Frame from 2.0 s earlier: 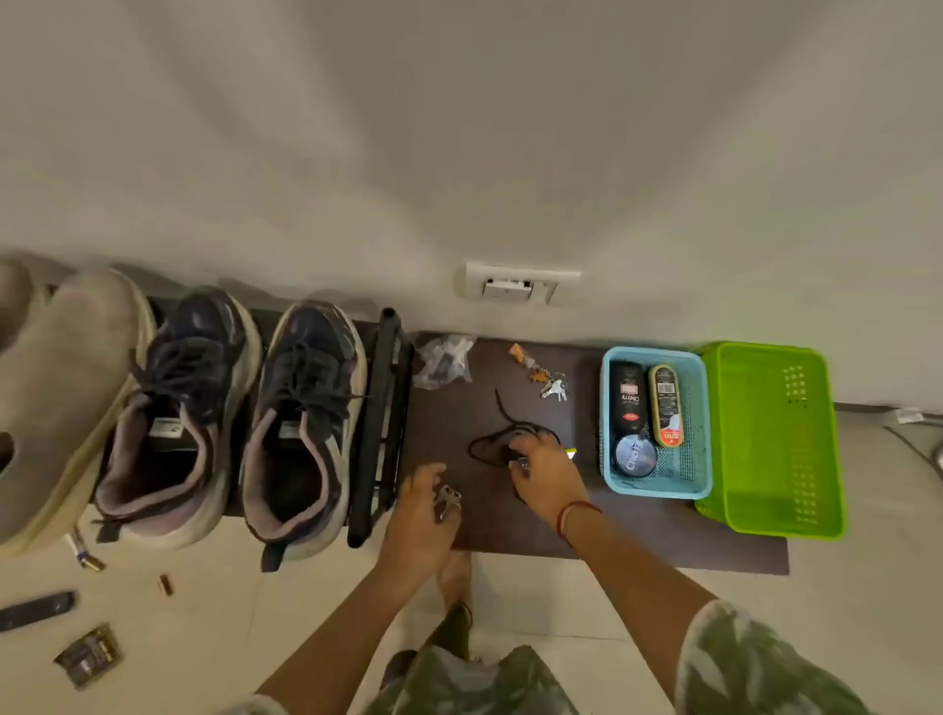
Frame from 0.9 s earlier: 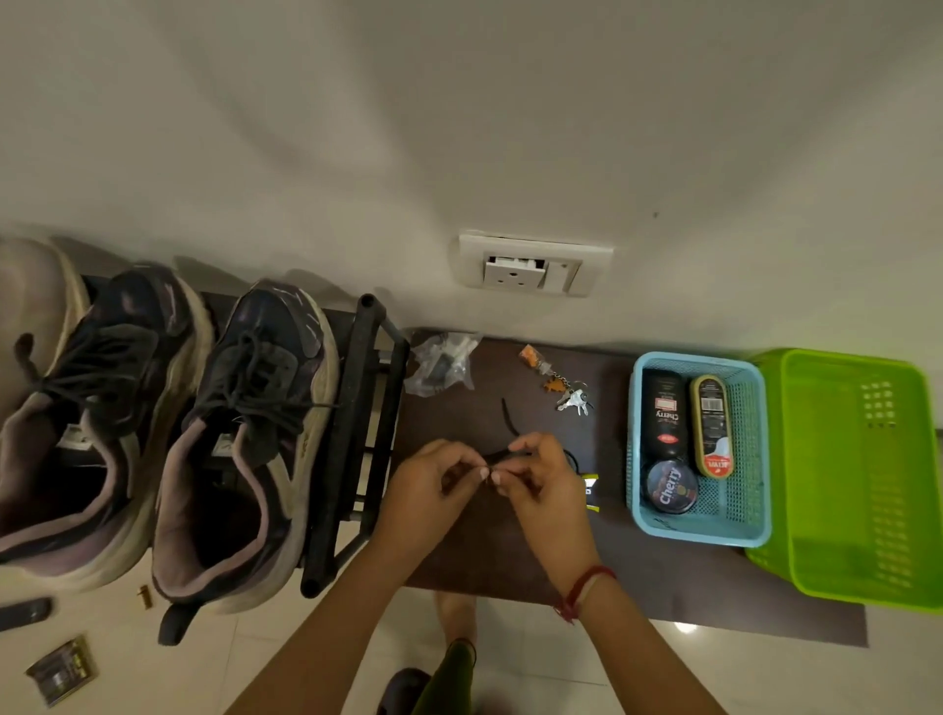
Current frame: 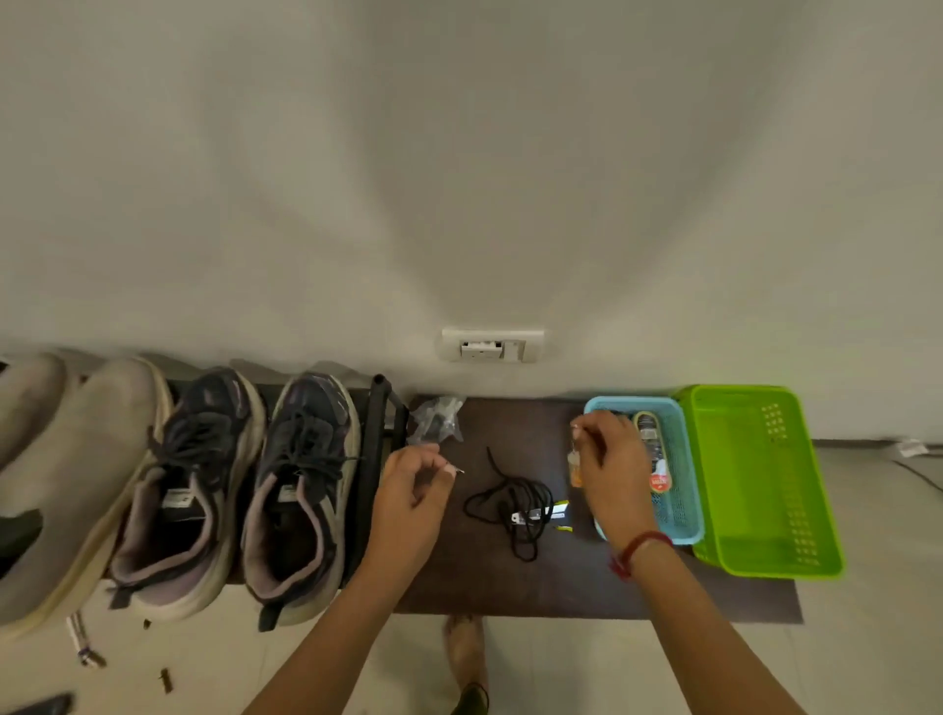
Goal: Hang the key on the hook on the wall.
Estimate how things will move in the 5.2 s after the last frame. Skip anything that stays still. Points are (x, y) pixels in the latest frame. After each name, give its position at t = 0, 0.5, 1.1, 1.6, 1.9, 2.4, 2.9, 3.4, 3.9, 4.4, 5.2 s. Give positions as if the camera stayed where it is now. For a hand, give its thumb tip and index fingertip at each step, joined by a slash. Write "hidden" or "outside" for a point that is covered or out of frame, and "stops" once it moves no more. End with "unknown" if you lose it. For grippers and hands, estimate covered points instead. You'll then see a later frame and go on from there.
plain metal keys on a ring: (454, 470) (565, 260) hidden hidden hidden hidden hidden hidden hidden hidden hidden
keys with orange keychain: (576, 460) outside hidden hidden hidden hidden hidden hidden hidden hidden hidden
left hand: (445, 468)/(448, 475) (584, 123)/(545, 224) unknown
right hand: (583, 435)/(573, 431) outside unknown

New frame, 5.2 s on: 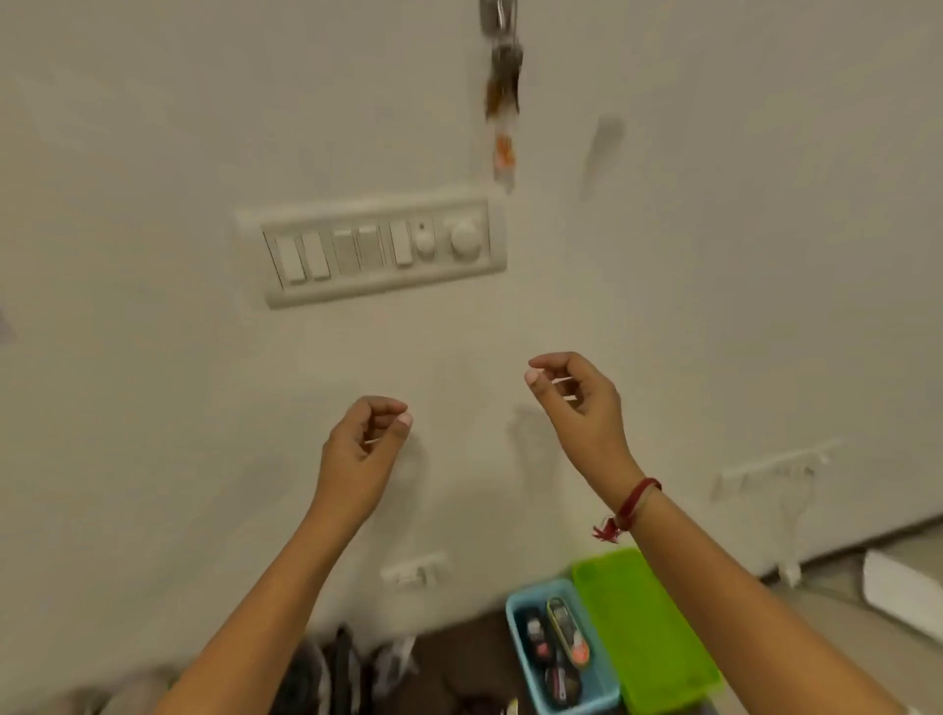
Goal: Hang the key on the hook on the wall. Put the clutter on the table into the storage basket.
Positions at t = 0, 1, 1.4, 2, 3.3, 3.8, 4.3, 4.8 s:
black shoelace: (469, 703) (469, 703) outside (464, 645) outside (629, 658) (652, 706) (652, 706)
left hand: (405, 420)/(407, 413) outside outside/(428, 705) (419, 704)/(418, 691) (502, 711)/(504, 710) (516, 707)/(521, 708) (493, 709)/(498, 709) outside/(455, 714)
right hand: (533, 372)/(530, 370) outside outside/(451, 679) (461, 659)/(457, 652) outside (646, 664)/(649, 655) (581, 675)/(575, 663) outside

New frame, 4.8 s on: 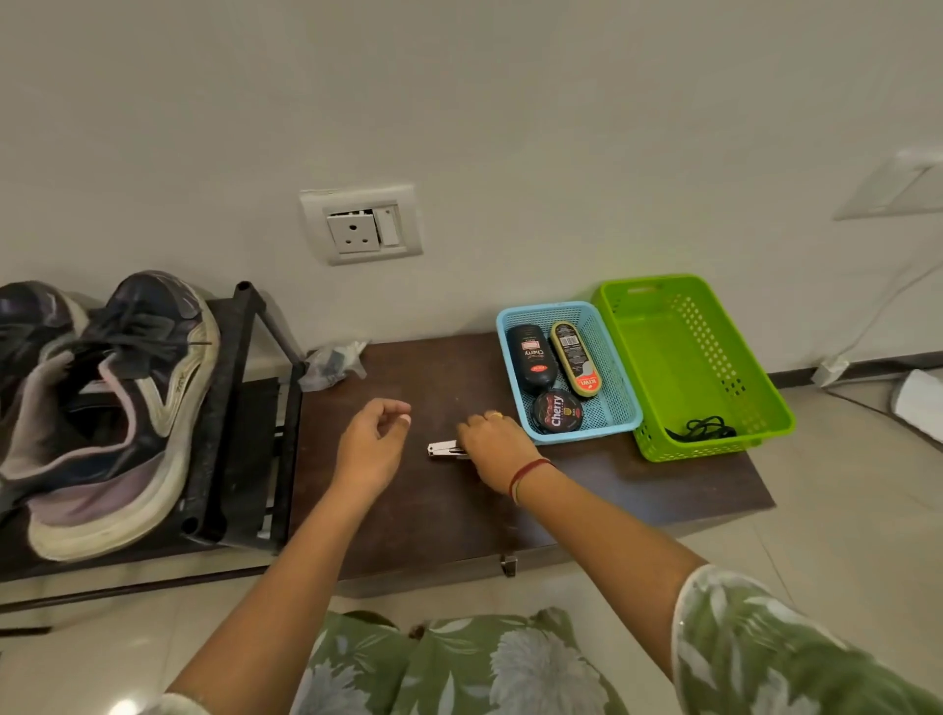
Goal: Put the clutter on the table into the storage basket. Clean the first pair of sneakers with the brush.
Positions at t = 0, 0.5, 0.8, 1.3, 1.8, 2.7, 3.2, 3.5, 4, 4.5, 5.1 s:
bunch of white pens with yellow tips: (449, 450) (639, 320) (685, 363) (671, 388) (680, 396) stops
small clear plastic bag: (333, 364) (333, 364) (346, 360) (486, 313) (662, 318) (649, 338) (655, 347) stops
yellow shoe brush with black bristles: (576, 360) (576, 360) (576, 360) (576, 360) (576, 360) (576, 360) (576, 360) (563, 331) (581, 330) (518, 434) (287, 521)
left hand: (402, 414)/(408, 407) (375, 388)/(345, 365) (366, 389)/(339, 349) (465, 329)/(472, 304) (636, 317)/(655, 301) (485, 357)/(481, 324) (471, 391)/(462, 349) (458, 397)/(447, 356) (438, 398)/(431, 362) (390, 408)/(386, 360) outside
right hand: (476, 443)/(466, 428) (638, 345)/(642, 327) (692, 378)/(698, 370) (697, 389)/(688, 378) (664, 309)/(666, 309) (650, 363)/(640, 325) (566, 361)/(570, 344) (546, 360)/(557, 334) (584, 349)/(591, 330) (535, 439)/(475, 403) (272, 511)/(253, 492)

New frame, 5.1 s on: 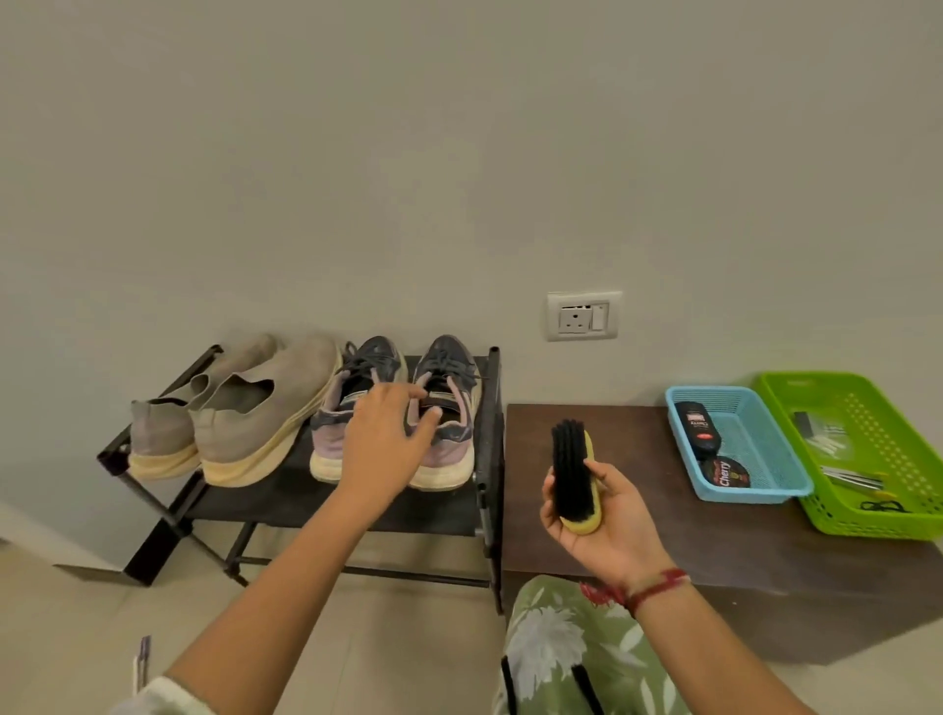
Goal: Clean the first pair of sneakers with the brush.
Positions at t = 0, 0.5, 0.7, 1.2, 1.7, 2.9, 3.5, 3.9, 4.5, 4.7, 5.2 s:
yellow shoe brush with black bristles: (575, 475) (581, 474) (619, 466) (754, 518) (718, 526) (645, 528) (748, 500) (764, 499) (757, 513) stops
navy and lilac sneaker: (445, 410) (445, 409) (452, 400) (598, 443) (610, 480) (609, 468) (624, 466) (620, 482) (612, 471) stops
left hand: (436, 409)/(420, 392) (449, 460)/(439, 436) (458, 446)/(446, 426) (621, 484)/(598, 454) (622, 508)/(610, 499) (585, 479)/(595, 507) (673, 473)/(669, 505) (694, 491)/(690, 502) (675, 495)/(669, 472) (672, 493)/(666, 472) (667, 493)/(664, 479)
right hand: (575, 462)/(550, 457) (586, 475)/(554, 462) (614, 456)/(576, 447) (730, 489)/(708, 475) (696, 507)/(687, 502) (632, 553)/(631, 499) (705, 523)/(713, 491) (719, 505)/(726, 474) (699, 532)/(724, 487) (702, 534)/(723, 487) (697, 545)/(701, 500)

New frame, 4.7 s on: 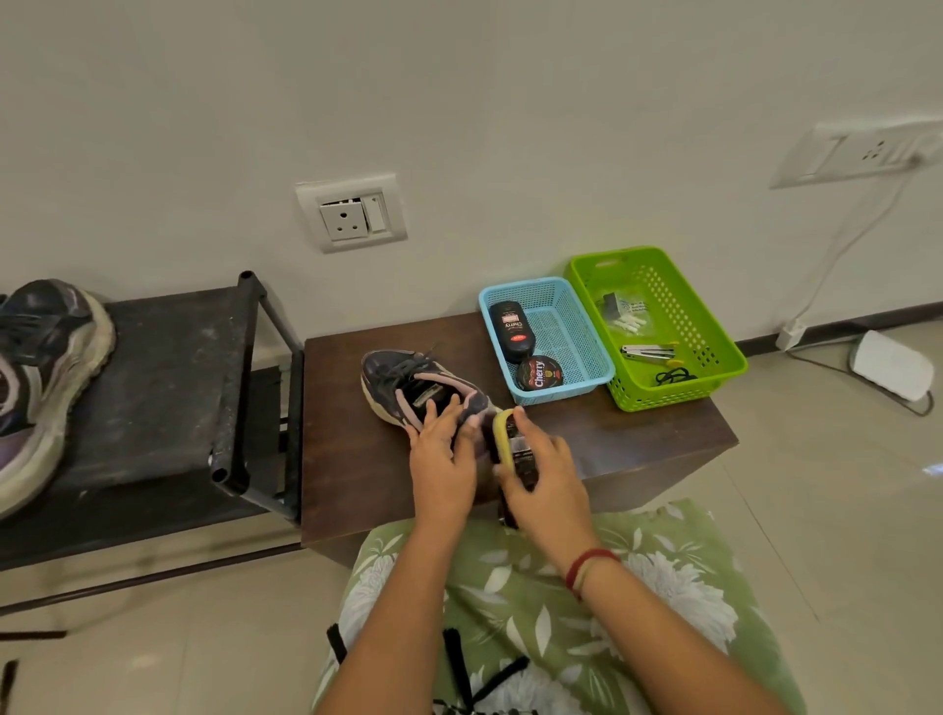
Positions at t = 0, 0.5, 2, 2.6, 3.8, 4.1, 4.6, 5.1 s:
yellow shoe brush with black bristles: (513, 454) (513, 455) (499, 445) (495, 435) (460, 447) (463, 462) (442, 445) (476, 445)
navy and lilac sneaker: (427, 397) (423, 395) (415, 392) (410, 400) (399, 410) (406, 412) (411, 410) (419, 410)
left hand: (469, 419)/(464, 395) (464, 420)/(464, 403) (459, 413)/(458, 413) (441, 428)/(448, 407) (388, 451)/(402, 434) (389, 453)/(404, 455) (397, 453)/(413, 454) (405, 426)/(395, 368)
right hand: (500, 459)/(519, 401) (497, 470)/(499, 419) (483, 468)/(501, 439) (480, 439)/(484, 421) (445, 441)/(459, 432) (452, 438)/(468, 431) (439, 443)/(456, 431) (462, 431)/(481, 416)

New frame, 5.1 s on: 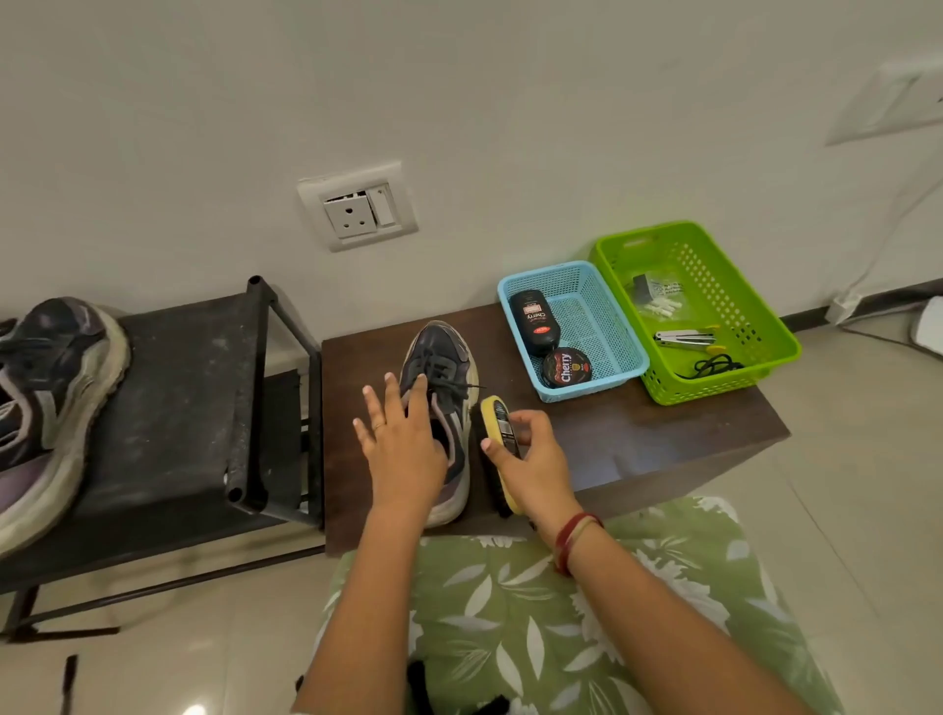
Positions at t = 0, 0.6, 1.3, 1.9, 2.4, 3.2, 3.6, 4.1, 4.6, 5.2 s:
yellow shoe brush with black bristles: (501, 450) (502, 442) (494, 446) (478, 451) (470, 452) (488, 439) (476, 464) (481, 468) (508, 396) (500, 422)
navy and lilac sneaker: (439, 414) (440, 409) (453, 407) (437, 407) (419, 409) (432, 422) (428, 437) (424, 433) (438, 445) (447, 450)
left hand: (425, 432)/(412, 371) (428, 437)/(421, 361) (429, 425)/(444, 365) (414, 421)/(424, 367) (397, 425)/(395, 372) (407, 435)/(413, 383) (414, 442)/(408, 388) (420, 429)/(425, 366) (422, 461)/(444, 421) (430, 468)/(455, 442)
right hand: (485, 436)/(505, 418) (485, 432)/(496, 418) (474, 447)/(488, 417) (455, 455)/(474, 417) (448, 449)/(469, 419) (460, 435)/(479, 407) (453, 453)/(476, 425) (453, 457)/(470, 425) (496, 413)/(505, 370) (489, 444)/(490, 407)

